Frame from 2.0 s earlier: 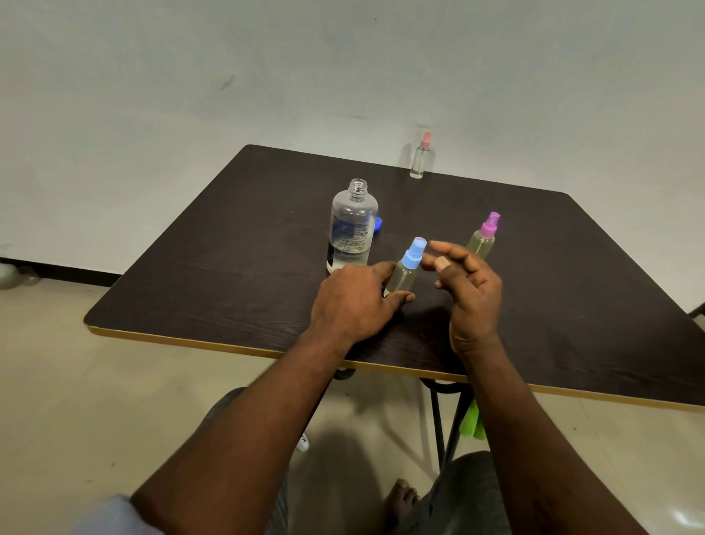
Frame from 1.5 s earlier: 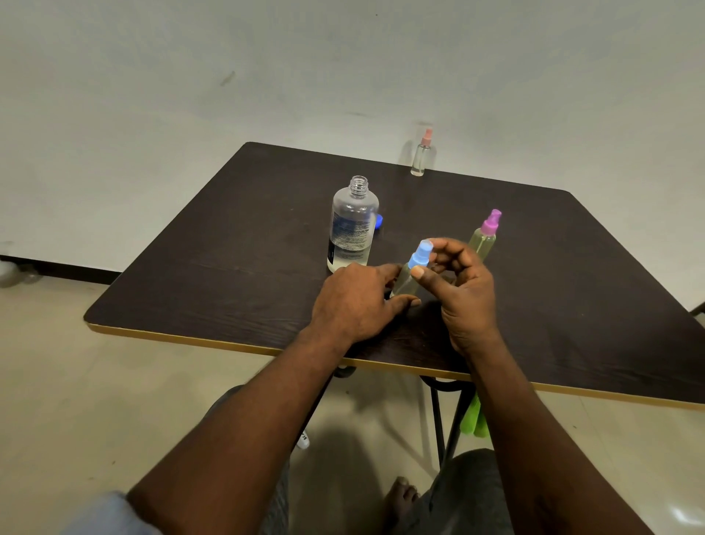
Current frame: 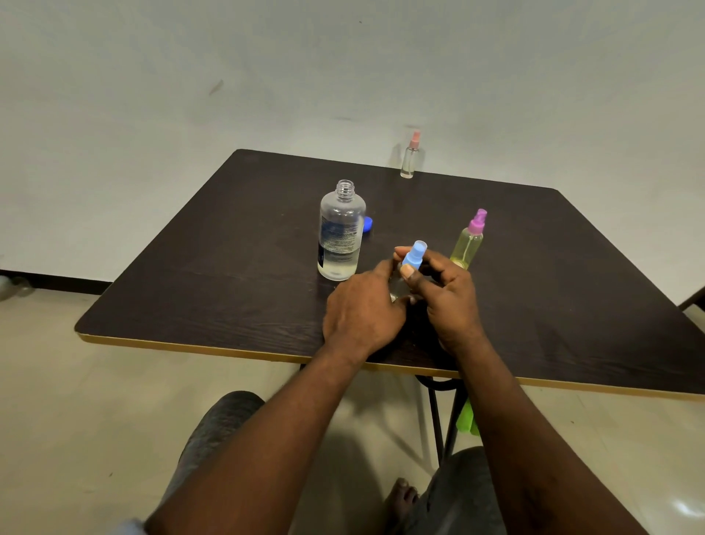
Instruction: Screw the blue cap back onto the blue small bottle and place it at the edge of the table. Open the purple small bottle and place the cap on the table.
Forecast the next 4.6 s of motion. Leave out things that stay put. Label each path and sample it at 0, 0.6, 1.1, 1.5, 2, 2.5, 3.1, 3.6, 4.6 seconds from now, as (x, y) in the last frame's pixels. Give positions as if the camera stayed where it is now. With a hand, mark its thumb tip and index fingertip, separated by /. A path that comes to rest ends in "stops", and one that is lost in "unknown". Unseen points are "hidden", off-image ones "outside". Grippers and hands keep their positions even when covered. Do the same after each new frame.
small clear spray bottle with blue top: (402, 282) (397, 278) (396, 265) (402, 232) (387, 180) (380, 159) stops
blue spray cap: (415, 255) (407, 251) (404, 237) (409, 204) (390, 159) (384, 140) stops
small yellowish bottle: (466, 249) (466, 249) (466, 249) (466, 249) (466, 249) (466, 249) (466, 249) (466, 249) (447, 253)
purple spray cap with tube: (478, 222) (478, 222) (478, 222) (478, 222) (478, 222) (478, 222) (478, 222) (478, 222) (457, 227)
left hand: (411, 289)/(396, 266) (395, 283)/(383, 281) (354, 280)/(316, 271) (362, 252)/(328, 229) (351, 227)/(324, 210) (352, 228)/(324, 208) (353, 226)/(324, 207) (354, 233)/(326, 216) (357, 276)/(322, 247)
right hand: (407, 267)/(402, 250) (396, 271)/(401, 252) (389, 271)/(399, 252) (397, 235)/(404, 223) (382, 184)/(388, 177) (380, 164)/(385, 159) (379, 160)/(391, 159) (389, 193)/(392, 190) (431, 254)/(453, 246)

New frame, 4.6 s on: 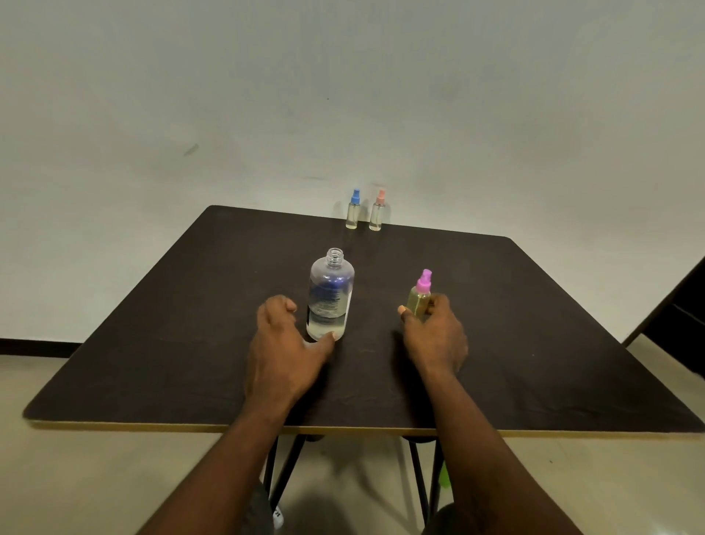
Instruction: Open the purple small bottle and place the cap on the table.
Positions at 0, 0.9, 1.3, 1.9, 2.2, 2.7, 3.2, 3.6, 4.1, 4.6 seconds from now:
small yellowish bottle: (416, 306) (383, 340) (386, 340) (388, 341) (385, 340) (386, 339) (377, 334) (370, 335) stops
purple spray cap with tube: (424, 281) (406, 313) (410, 314) (413, 314) (410, 313) (411, 313) (470, 309) (417, 314) (407, 319) (413, 322)
left hand: (333, 335)/(297, 308) (388, 355)/(373, 326) (388, 356)/(376, 333) (388, 356)/(377, 325) (388, 357)/(376, 326) (388, 357)/(376, 328) (380, 351)/(367, 338) stops
right hand: (402, 308)/(422, 299) (391, 323)/(400, 316) (404, 322)/(398, 311) (403, 322)/(405, 308) (407, 321)/(404, 306) (413, 318)/(406, 305) (470, 311)/(477, 305) (414, 320)/(419, 299) (401, 319)/(409, 312) (406, 321)/(413, 311)

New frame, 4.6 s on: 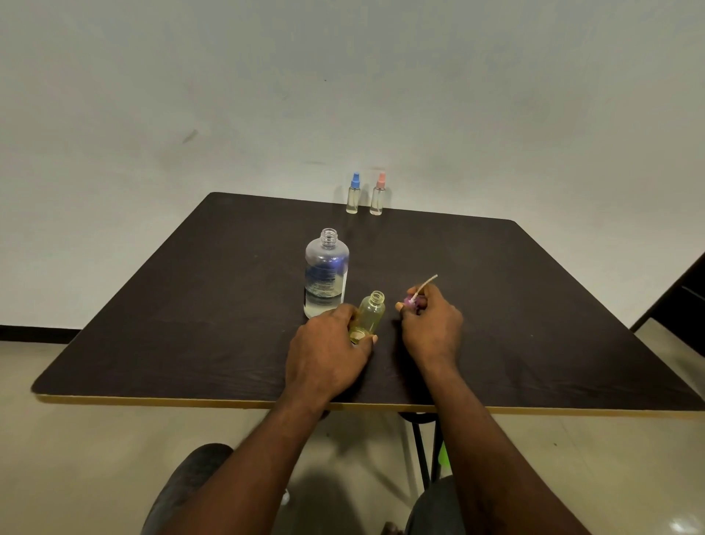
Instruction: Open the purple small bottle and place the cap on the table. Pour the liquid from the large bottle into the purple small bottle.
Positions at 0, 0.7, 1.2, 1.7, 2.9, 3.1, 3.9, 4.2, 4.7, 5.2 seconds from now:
small yellowish bottle: (368, 317) (368, 315) (366, 315) (366, 314) (374, 306) (377, 303) stops
purple spray cap with tube: (411, 303) (419, 302) (421, 309) (416, 290) (413, 282) stops
large clear labeled bottle: (325, 277) (325, 277) (325, 277) (325, 277) (328, 269) (331, 271) (328, 272) (331, 269) (331, 267) (333, 263)
left hand: (376, 331)/(358, 316) (376, 331)/(357, 315) (375, 330)/(357, 314) (374, 328)/(356, 313) (348, 298)/(315, 272) (340, 300)/(308, 265) (302, 292)/(307, 247) (302, 285)/(308, 243) (302, 278)/(308, 239) (303, 270)/(312, 234)
right hand: (404, 302)/(410, 292) (402, 299)/(432, 281) (436, 294)/(501, 295) (406, 297)/(408, 293) (369, 318)/(375, 293) (371, 315)/(379, 291) (373, 313)/(384, 287) (374, 310)/(388, 284) stops

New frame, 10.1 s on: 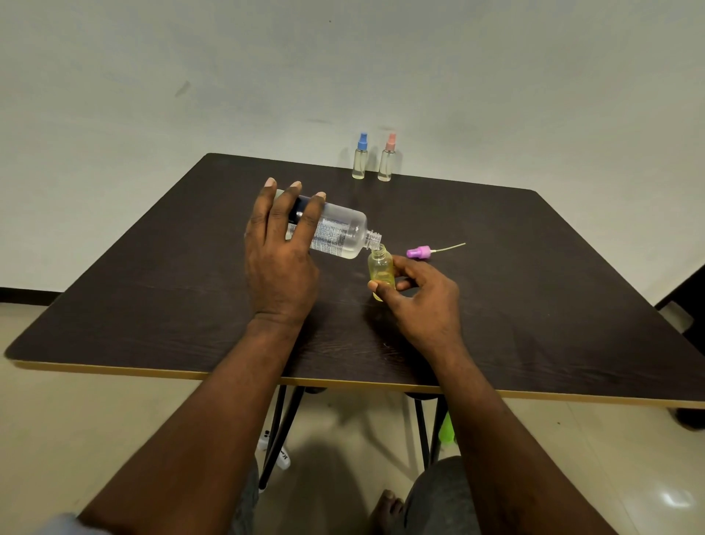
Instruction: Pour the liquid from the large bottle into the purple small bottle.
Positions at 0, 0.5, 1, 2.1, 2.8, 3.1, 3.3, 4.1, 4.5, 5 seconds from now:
left hand: (291, 235)/(308, 191) (290, 236)/(308, 191) (290, 236)/(308, 190) (288, 235)/(309, 190) (288, 235)/(309, 190) (288, 236)/(309, 190) (288, 236)/(309, 189) (288, 235)/(309, 189) (293, 237)/(310, 192) (341, 259)/(310, 214)

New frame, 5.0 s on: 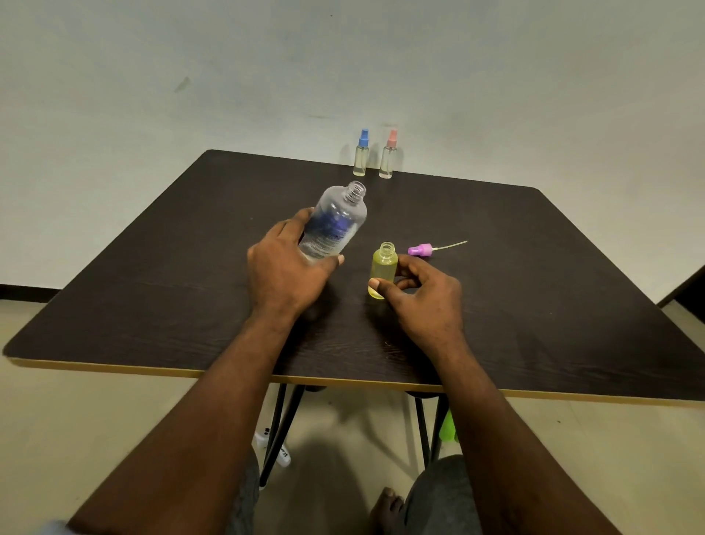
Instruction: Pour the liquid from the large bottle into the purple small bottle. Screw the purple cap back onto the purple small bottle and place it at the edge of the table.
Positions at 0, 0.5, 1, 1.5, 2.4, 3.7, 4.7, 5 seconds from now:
purple spray cap with tube: (422, 250) (422, 250) (422, 250) (417, 252) (451, 232) (398, 248) (393, 249) (392, 248)
large clear labeled bottle: (333, 223) (324, 232) stops
left hand: (342, 256)/(311, 211) (349, 268)/(308, 233) (382, 297)/(357, 281) (394, 279)/(367, 270) (394, 284)/(372, 272) (399, 287)/(373, 280) stops
right hand: (374, 281)/(387, 258) (366, 278)/(388, 264) (413, 265)/(418, 258) (421, 256)/(420, 245) (457, 231)/(445, 230) (400, 251)/(394, 242) (401, 255)/(387, 240) (396, 256)/(393, 245)

